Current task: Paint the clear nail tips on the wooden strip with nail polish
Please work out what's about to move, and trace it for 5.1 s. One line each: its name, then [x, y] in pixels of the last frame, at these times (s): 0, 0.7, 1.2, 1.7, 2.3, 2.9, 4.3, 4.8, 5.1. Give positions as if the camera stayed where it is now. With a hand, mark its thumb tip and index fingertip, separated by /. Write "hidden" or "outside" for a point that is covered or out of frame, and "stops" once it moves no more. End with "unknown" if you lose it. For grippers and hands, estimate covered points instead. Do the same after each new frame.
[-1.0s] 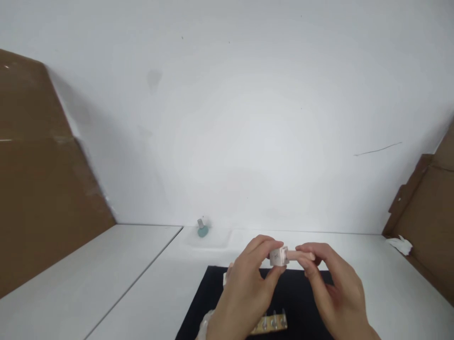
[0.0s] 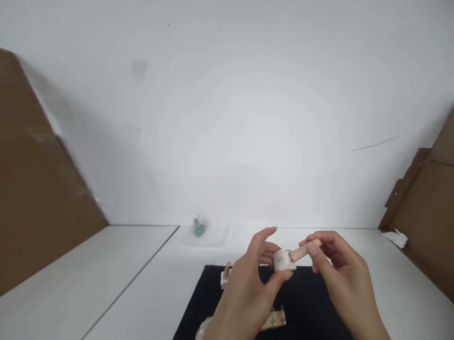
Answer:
square white nail polish bottle: [284, 261] [287, 270] [292, 276] [281, 257] [282, 260] [280, 258] [285, 266] [281, 276] [282, 275]
pink polish cap with brush: [305, 250] [302, 252] [305, 252] [303, 248] [303, 252] [303, 247] [325, 235] [334, 240] [335, 240]
left hand: [281, 268]/[276, 232] [289, 276]/[282, 238] [296, 280]/[286, 241] [278, 265]/[280, 236] [279, 267]/[284, 242] [275, 265]/[283, 246] [281, 273]/[284, 265] [287, 271]/[284, 264] [269, 281]/[272, 260]
right hand: [309, 243]/[305, 247] [302, 247]/[301, 250] [305, 244]/[300, 244] [303, 240]/[305, 247] [301, 244]/[305, 250] [303, 236]/[308, 250] [332, 221]/[323, 223] [344, 223]/[331, 225] [344, 224]/[331, 225]

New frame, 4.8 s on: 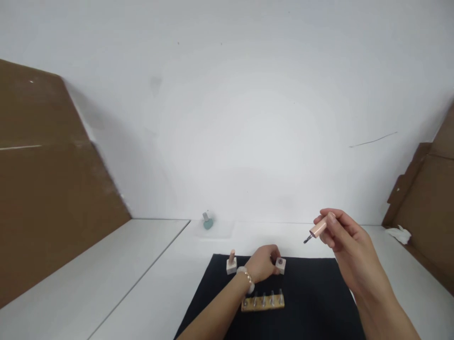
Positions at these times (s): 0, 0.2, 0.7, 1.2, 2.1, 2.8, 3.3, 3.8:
pink polish cap with brush: [321, 227] [321, 227] [317, 229] [326, 228] [335, 228] stops
left hand: [286, 261]/[283, 255] [268, 267]/[271, 250] [245, 329]/[250, 331] [245, 328]/[250, 311] outside/[275, 316] [279, 335]/[277, 298] [280, 328]/[277, 295] [281, 322]/[282, 302]
right hand: [328, 211]/[320, 215] [328, 212]/[320, 215] [324, 215]/[317, 216] [335, 212]/[324, 214] [345, 211]/[333, 214] stops

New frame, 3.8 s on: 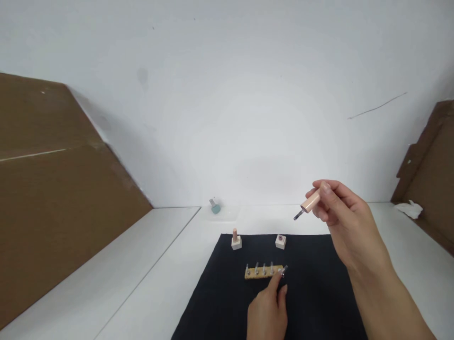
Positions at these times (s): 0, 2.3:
pink polish cap with brush: [312, 200] [271, 227]
clear nail tip on stand: [284, 271] [265, 248]
left hand: [279, 289]/[281, 273] [264, 250]/[263, 253]
right hand: [320, 181]/[313, 187] [270, 212]/[270, 215]

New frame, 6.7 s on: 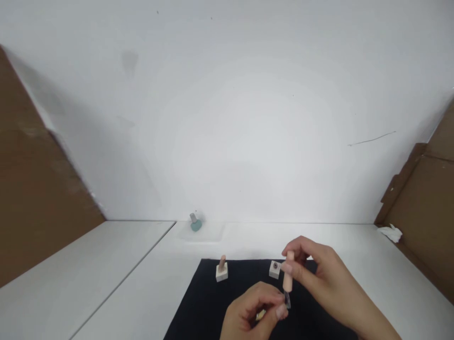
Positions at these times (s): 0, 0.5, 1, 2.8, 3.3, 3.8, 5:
square white nail polish bottle: [275, 269] [275, 269] [275, 269] [275, 269] [275, 269] [275, 269] [292, 251]
pink polish cap with brush: [289, 272] [294, 250] [336, 233] [278, 255] [277, 256] [284, 258] [307, 245]
clear nail tip on stand: hidden hidden [310, 338] [293, 325] stops
right hand: [283, 260]/[287, 267] [290, 240]/[293, 248] [337, 223]/[337, 223] [279, 248]/[278, 253] [278, 253]/[276, 258] [286, 252]/[284, 256] [312, 237]/[310, 241]

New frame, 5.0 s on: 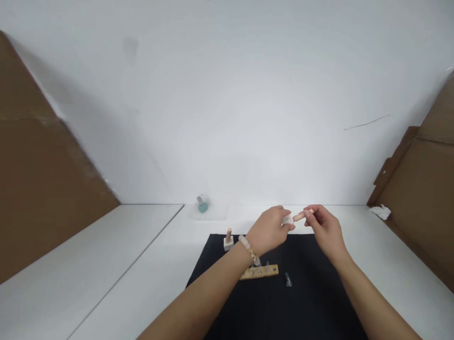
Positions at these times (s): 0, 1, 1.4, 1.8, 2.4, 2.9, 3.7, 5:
square white nail polish bottle: [288, 221] [286, 227] [281, 235] stops
pink polish cap with brush: [302, 215] [310, 215] [308, 232] [305, 234] [302, 237] [289, 243] [283, 246] [283, 247]
left hand: [294, 224]/[295, 221] [295, 228]/[293, 221] [287, 231]/[285, 223] [261, 267]/[266, 273] [263, 284]/[264, 270] [266, 291]/[265, 266] [277, 281]/[265, 265] [263, 285]/[276, 290]
right hand: [305, 208]/[305, 214] [313, 210]/[312, 214] [312, 224]/[309, 229] [309, 227]/[305, 231] [307, 229]/[303, 233] [293, 237]/[289, 243] [286, 238]/[284, 244] [287, 239]/[284, 245]

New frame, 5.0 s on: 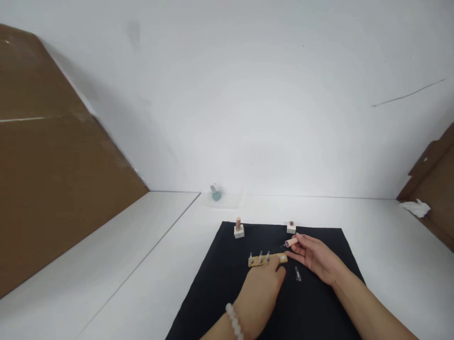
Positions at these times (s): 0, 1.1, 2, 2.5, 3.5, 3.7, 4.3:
clear nail tip on stand: [298, 274] [298, 274] [299, 274] [286, 256] stops

